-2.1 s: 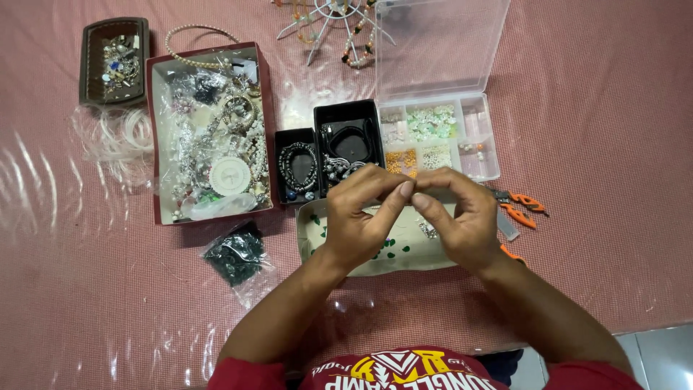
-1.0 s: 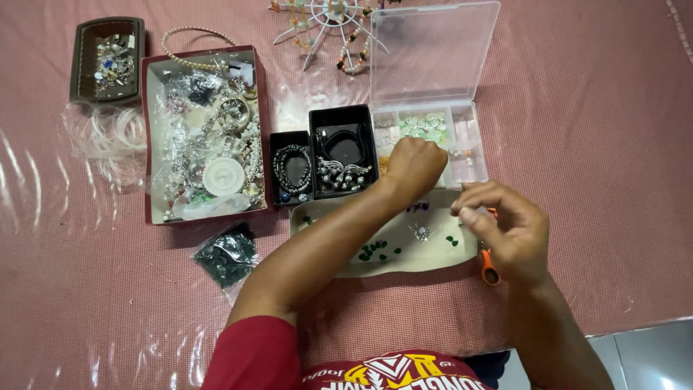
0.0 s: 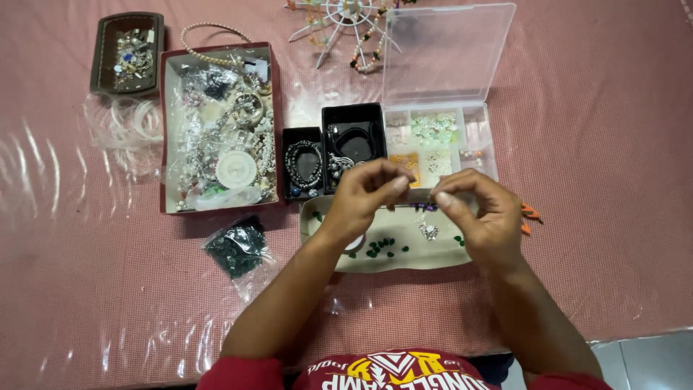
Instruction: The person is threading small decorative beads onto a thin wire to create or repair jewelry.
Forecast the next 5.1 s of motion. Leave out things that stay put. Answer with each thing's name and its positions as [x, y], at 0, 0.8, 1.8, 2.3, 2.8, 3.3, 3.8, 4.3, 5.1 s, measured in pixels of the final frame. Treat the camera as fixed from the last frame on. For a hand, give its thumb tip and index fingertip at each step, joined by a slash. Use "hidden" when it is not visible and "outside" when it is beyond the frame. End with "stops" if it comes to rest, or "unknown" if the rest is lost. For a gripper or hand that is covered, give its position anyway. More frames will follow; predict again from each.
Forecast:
thin beading wire: [431, 196] [399, 217] [397, 220] [396, 219] [395, 217] [391, 216] [391, 215] [388, 217] [438, 196]
left hand: [403, 182]/[410, 173] [387, 209]/[394, 203] [382, 210]/[394, 205] [383, 210]/[393, 204] [388, 213]/[395, 203] [386, 210]/[390, 183] [386, 214]/[385, 173] [380, 209]/[388, 180] [420, 172]/[429, 140]
right hand: [437, 194]/[438, 194] [403, 222]/[404, 226] [402, 228]/[401, 229] [400, 225]/[399, 227] [397, 220]/[397, 224] [390, 220]/[392, 225] [394, 216]/[392, 219] [388, 218]/[384, 218] [440, 194]/[441, 192]

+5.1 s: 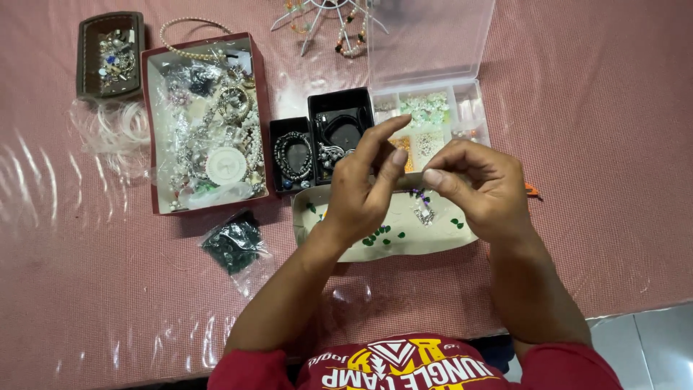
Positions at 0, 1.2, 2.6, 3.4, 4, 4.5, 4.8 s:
thin beading wire: [422, 177] [438, 160] [403, 177] stops
left hand: [400, 152]/[407, 118] [429, 134]/[427, 138] [385, 168]/[397, 162] [386, 170]/[397, 165] [387, 171]/[398, 165] [394, 170]/[400, 162] [396, 165]/[404, 159]
right hand: [424, 174]/[426, 172] [440, 155]/[441, 154] [409, 177]/[407, 185] stops

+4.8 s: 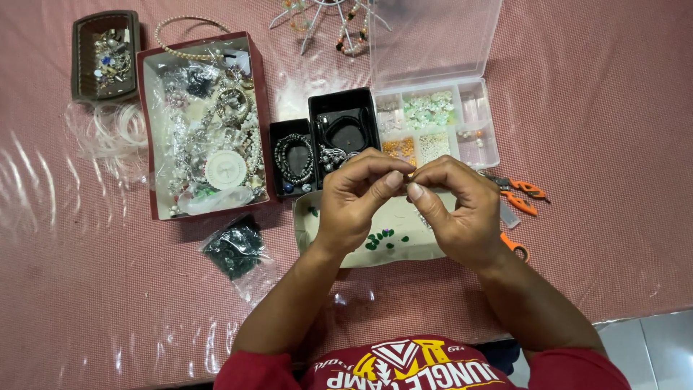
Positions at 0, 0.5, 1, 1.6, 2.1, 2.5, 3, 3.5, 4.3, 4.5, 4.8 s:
thin beading wire: [409, 180] [413, 183] [412, 181] [418, 177] [425, 171] [421, 172] [427, 175] [445, 160] stops
left hand: [402, 173]/[411, 166] [399, 178]/[411, 168] [401, 175]/[411, 166] [412, 180]/[417, 166] [420, 175]/[428, 171] [413, 172]/[423, 175] [424, 169]/[426, 175] [440, 159]/[445, 158] [433, 147]/[436, 152] [437, 141]/[435, 141] [428, 141]/[432, 138]
right hand: [412, 182]/[412, 191] [419, 180]/[417, 184] [409, 182]/[412, 189] [420, 183]/[406, 180] [429, 180]/[422, 178] [426, 178]/[417, 173] [427, 176]/[421, 176] [454, 156]/[453, 158] stops

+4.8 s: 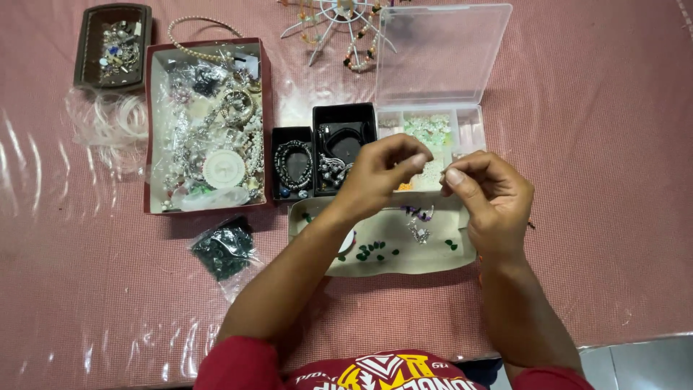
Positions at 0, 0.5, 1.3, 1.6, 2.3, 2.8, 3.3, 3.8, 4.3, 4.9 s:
thin beading wire: [444, 174] [414, 193] [410, 191] [409, 191] [409, 186] [408, 185] [412, 187] [441, 184] [432, 186] [430, 184]
left hand: [427, 156]/[431, 153] [395, 175]/[410, 177] [394, 175]/[411, 181] [395, 176]/[411, 180] [402, 179]/[415, 177] [405, 181]/[408, 178] [405, 184]/[410, 180] [424, 170]/[426, 170] [430, 163]/[429, 173] [436, 171]/[435, 180]
right hand: [452, 170]/[450, 174] [423, 192]/[420, 196] [415, 189]/[412, 195] [413, 189]/[410, 194] [411, 184]/[407, 190] [407, 184]/[406, 187] [415, 193]/[413, 191] [446, 181]/[444, 183] [438, 184]/[435, 184] [437, 180]/[433, 180]

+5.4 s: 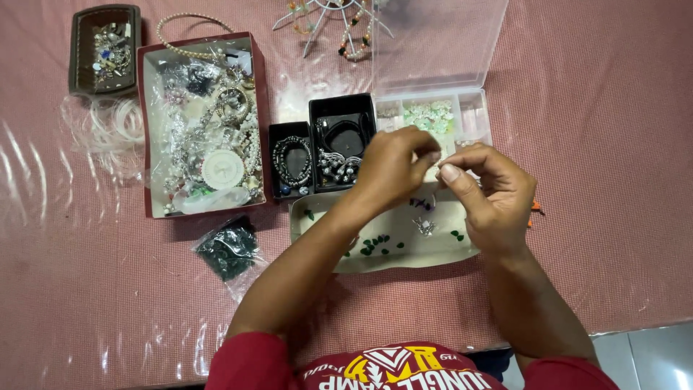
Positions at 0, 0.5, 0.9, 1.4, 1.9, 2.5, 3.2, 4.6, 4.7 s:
thin beading wire: [439, 169] [427, 178] [417, 184] [416, 181] [415, 181] [411, 180] [410, 180] [421, 179] [426, 179]
small white bead: hidden [397, 162] [402, 174] [407, 176] [407, 176] [409, 177] hidden hidden hidden
left hand: [436, 159]/[438, 155] [393, 160]/[405, 159] [398, 173]/[409, 167] [401, 173]/[411, 167] [402, 174]/[412, 168] [403, 175]/[415, 169] [406, 176]/[412, 166] [417, 177]/[420, 168] [423, 177]/[426, 167]
right hand: [446, 165]/[443, 167] [433, 177]/[432, 179] [423, 182]/[423, 185] [422, 180]/[422, 184] [420, 181]/[419, 183] [416, 181]/[416, 185] [408, 182]/[409, 185] [426, 181]/[423, 181] [423, 183]/[421, 183]

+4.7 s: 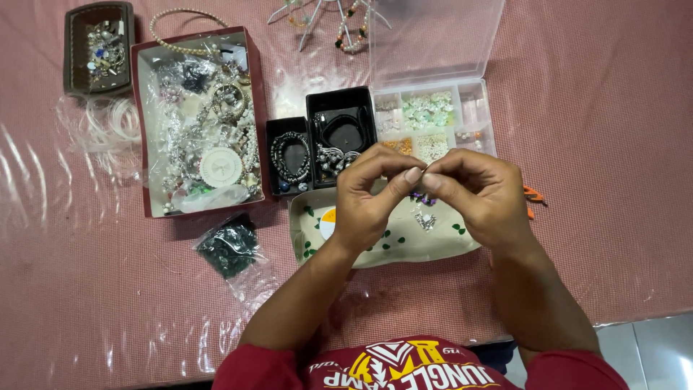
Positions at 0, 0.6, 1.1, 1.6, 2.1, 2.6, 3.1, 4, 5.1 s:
thin beading wire: [424, 173] [470, 139] [458, 145] [434, 164] [414, 182] [411, 181] [411, 177] [408, 176] [453, 181]
left hand: [421, 171]/[424, 161] [430, 153]/[436, 156] [436, 150]/[435, 152] [396, 144]/[412, 147] [396, 165]/[411, 168] [397, 169]/[413, 171] [400, 173]/[415, 171] [405, 165]/[412, 164] [418, 160]/[421, 162]
right hand: [422, 177]/[420, 177] [478, 139]/[471, 144] [463, 145]/[458, 151] [443, 161]/[437, 169] [419, 184]/[414, 195] [416, 185]/[412, 199] [417, 182]/[413, 196] [396, 198]/[396, 181] [473, 169]/[470, 172]

